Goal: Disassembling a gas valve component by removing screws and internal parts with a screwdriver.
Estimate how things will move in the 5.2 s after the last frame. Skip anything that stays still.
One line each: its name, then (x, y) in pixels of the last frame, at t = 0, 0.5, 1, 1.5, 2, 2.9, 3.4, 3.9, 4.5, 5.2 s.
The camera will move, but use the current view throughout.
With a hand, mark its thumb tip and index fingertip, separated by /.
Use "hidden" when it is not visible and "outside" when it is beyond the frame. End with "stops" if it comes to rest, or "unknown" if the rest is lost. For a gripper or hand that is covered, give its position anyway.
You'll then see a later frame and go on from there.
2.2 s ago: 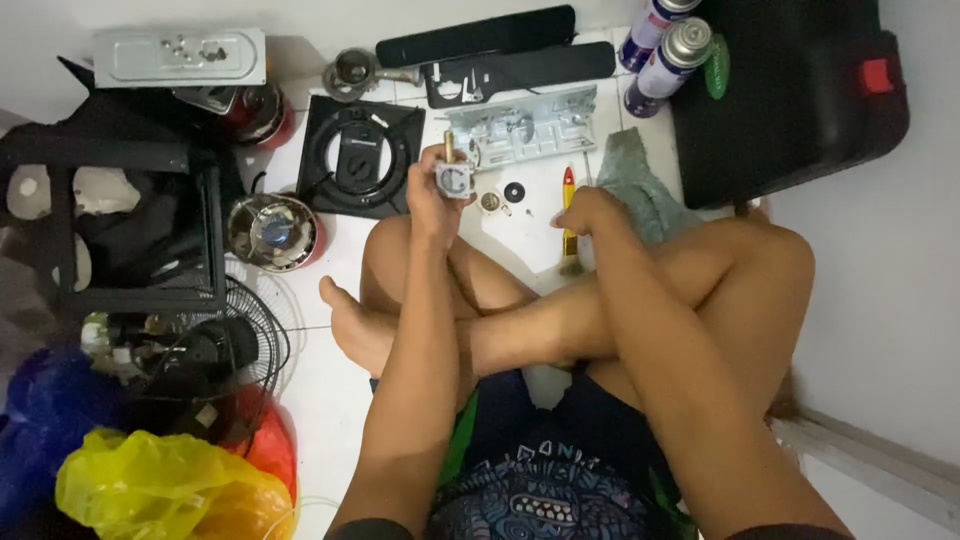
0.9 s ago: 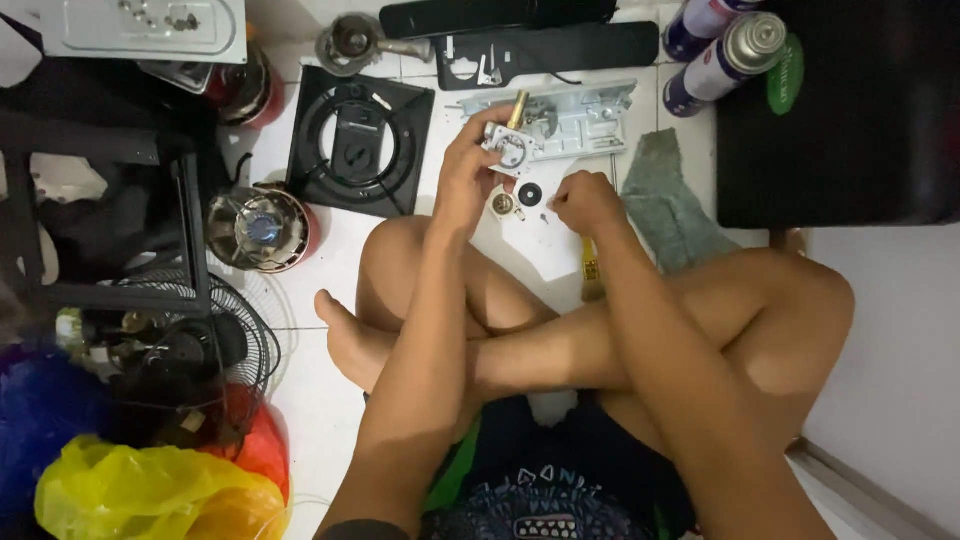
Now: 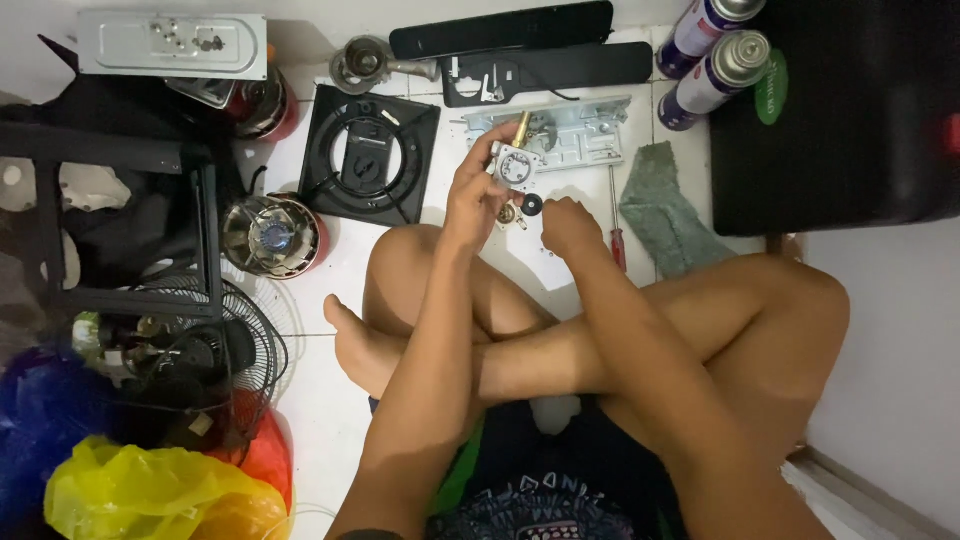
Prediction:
silver gas valve with brass stem: (514, 165) (538, 183) (554, 187) (561, 183) (559, 169) (579, 165) (575, 165) (574, 167) (570, 170) (567, 171)
left hand: (500, 193)/(514, 124) (524, 210)/(544, 144) (538, 210)/(561, 157) (545, 207)/(565, 157) (545, 198)/(560, 147) (568, 184)/(574, 146) (565, 184)/(569, 151) (561, 183)/(565, 154) (560, 190)/(572, 155) (561, 195)/(567, 145)
right hand: (555, 227)/(556, 229) (606, 188)/(602, 172) (614, 162)/(606, 152) (567, 179)/(574, 174) (586, 174)/(583, 172) (589, 156)/(585, 157) (579, 154)/(577, 153) (576, 161)/(578, 156) (572, 166)/(574, 161) (574, 165)/(573, 163)

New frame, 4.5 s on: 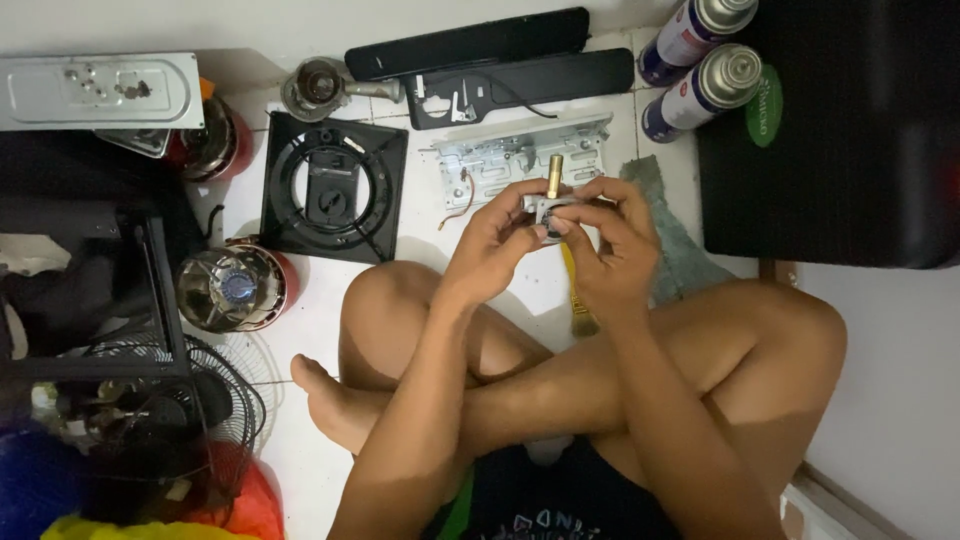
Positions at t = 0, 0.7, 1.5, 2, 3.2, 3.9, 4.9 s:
left hand: (541, 233)/(553, 190) (542, 237)/(548, 179) (536, 231)/(549, 188) (533, 227)/(549, 184) (524, 222)/(544, 187) (528, 220)/(543, 180) (537, 214)/(555, 176)
right hand: (553, 216)/(555, 211) (554, 215)/(553, 212) (548, 216)/(548, 212) (548, 215)/(548, 211) (560, 225)/(567, 233) (557, 218)/(546, 212) (575, 211)/(596, 183)

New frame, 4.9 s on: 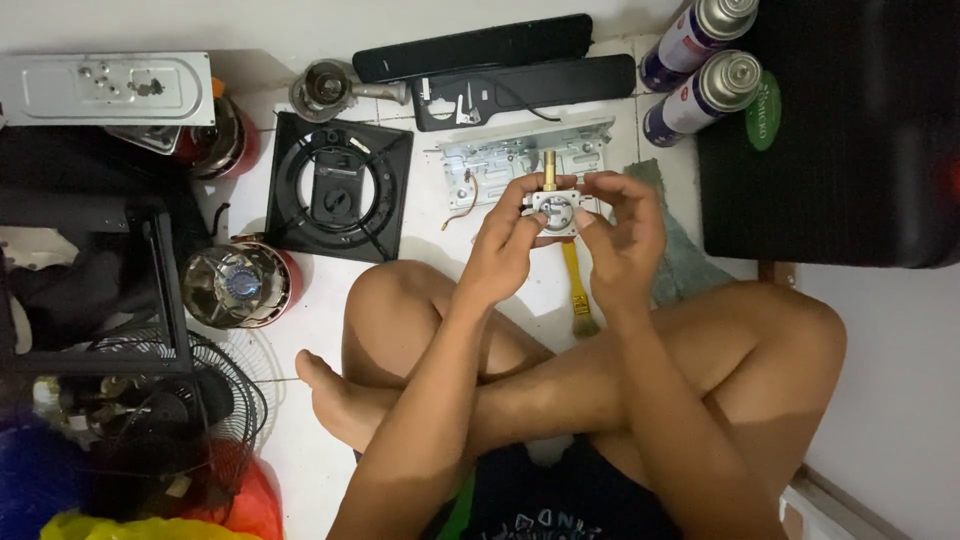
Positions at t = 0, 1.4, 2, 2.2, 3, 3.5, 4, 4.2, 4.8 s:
silver gas valve with brass stem: (554, 210) (547, 206) (541, 210) (540, 209) (521, 208) (511, 209) (516, 210) (516, 208) (523, 212)
left hand: (542, 214)/(560, 177) (518, 217)/(536, 179) (519, 217)/(537, 182) (520, 216)/(537, 182) (499, 219)/(514, 183) (496, 220)/(503, 184) (500, 220)/(505, 187) (500, 218)/(505, 184) (507, 223)/(515, 186)
right hand: (580, 211)/(600, 184) (534, 238)/(567, 187) (530, 239)/(563, 187) (530, 240)/(560, 189) (618, 202)/(626, 192) (617, 281)/(619, 282) (628, 252)/(635, 257) (564, 265)/(564, 261) (547, 263)/(550, 257)

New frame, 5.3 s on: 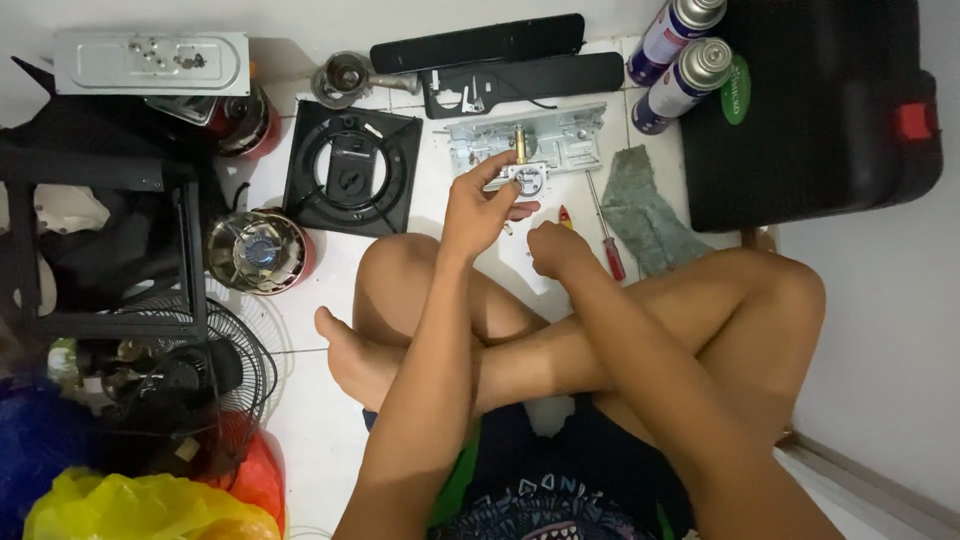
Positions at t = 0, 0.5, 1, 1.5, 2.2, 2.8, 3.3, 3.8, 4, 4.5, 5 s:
silver gas valve with brass stem: (525, 179) (529, 175) (544, 178) (549, 178) (543, 179) (545, 178) (524, 159) (500, 147) stops
left hand: (511, 188)/(520, 158) (514, 184)/(523, 155) (530, 184)/(535, 154) (538, 187)/(546, 157) (533, 188)/(540, 163) (534, 189)/(541, 164) (515, 170)/(515, 152) (492, 162)/(498, 151) (503, 162)/(497, 142) (504, 165)/(489, 145) (501, 167)/(488, 143)
right hand: (541, 257)/(542, 254) (562, 221)/(556, 213) (577, 171)/(576, 170) (560, 162)/(566, 158) (551, 166)/(554, 170) (554, 162)/(553, 166) (568, 170)/(562, 176) (513, 202)/(509, 210) (521, 203)/(515, 207) (525, 202)/(514, 211) (518, 197)/(516, 200)

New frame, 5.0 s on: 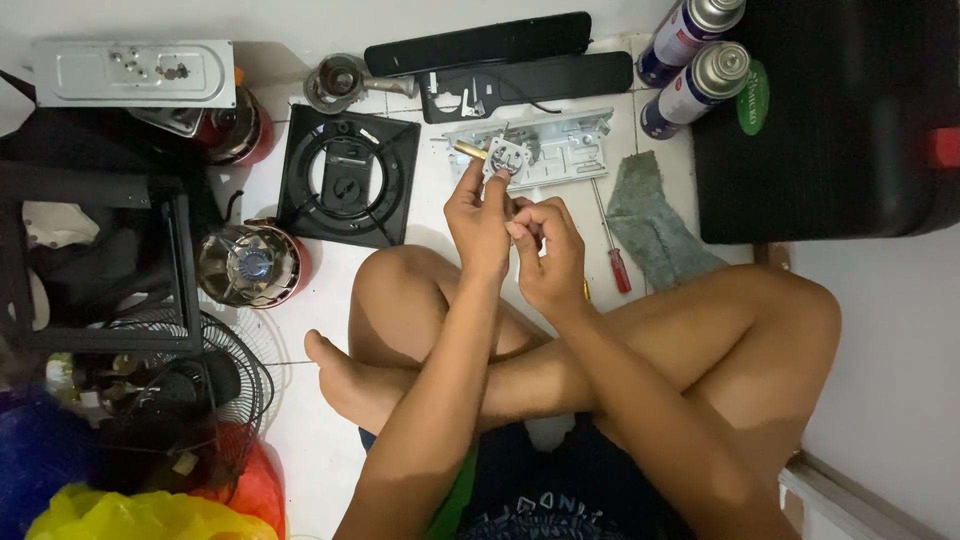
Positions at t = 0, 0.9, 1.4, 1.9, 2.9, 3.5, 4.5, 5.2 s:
red-handled screwdriver: (609, 240) (609, 240) (609, 240) (608, 255) (701, 279) (656, 242) (643, 286) hidden
right hand: (514, 219)/(512, 221) (507, 219)/(514, 214) (621, 227)/(618, 219) (612, 253)/(619, 261) (693, 229)/(701, 210) (689, 285)/(700, 262) (625, 309)/(659, 287) (603, 296)/(652, 280)

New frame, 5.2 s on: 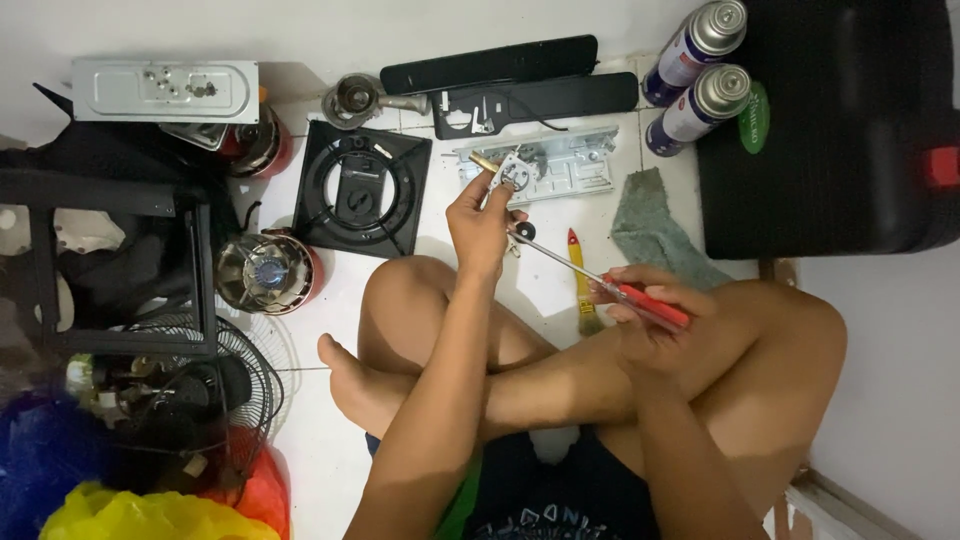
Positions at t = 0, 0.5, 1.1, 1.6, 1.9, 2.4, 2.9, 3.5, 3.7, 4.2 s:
silver gas valve with brass stem: (511, 174) (528, 176) (550, 194) (569, 213) (571, 215) (571, 219) stops
red-handled screwdriver: (603, 283) (668, 252) (687, 239) (692, 241) (691, 244) (692, 245) (698, 250) (690, 258) (681, 263) (675, 269)
left hand: (505, 188)/(496, 168) (520, 191)/(513, 172) (542, 202)/(537, 176) (558, 219)/(562, 189) (560, 222)/(566, 192) (561, 226)/(569, 196) stops
right hand: (602, 307)/(650, 293) (730, 267)/(741, 255) (756, 257)/(761, 246) (742, 256)/(767, 246) (742, 260)/(765, 247) (746, 261)/(770, 247) (748, 266)/(775, 255) (722, 269)/(764, 261) (709, 274)/(744, 266) (699, 289)/(734, 279)

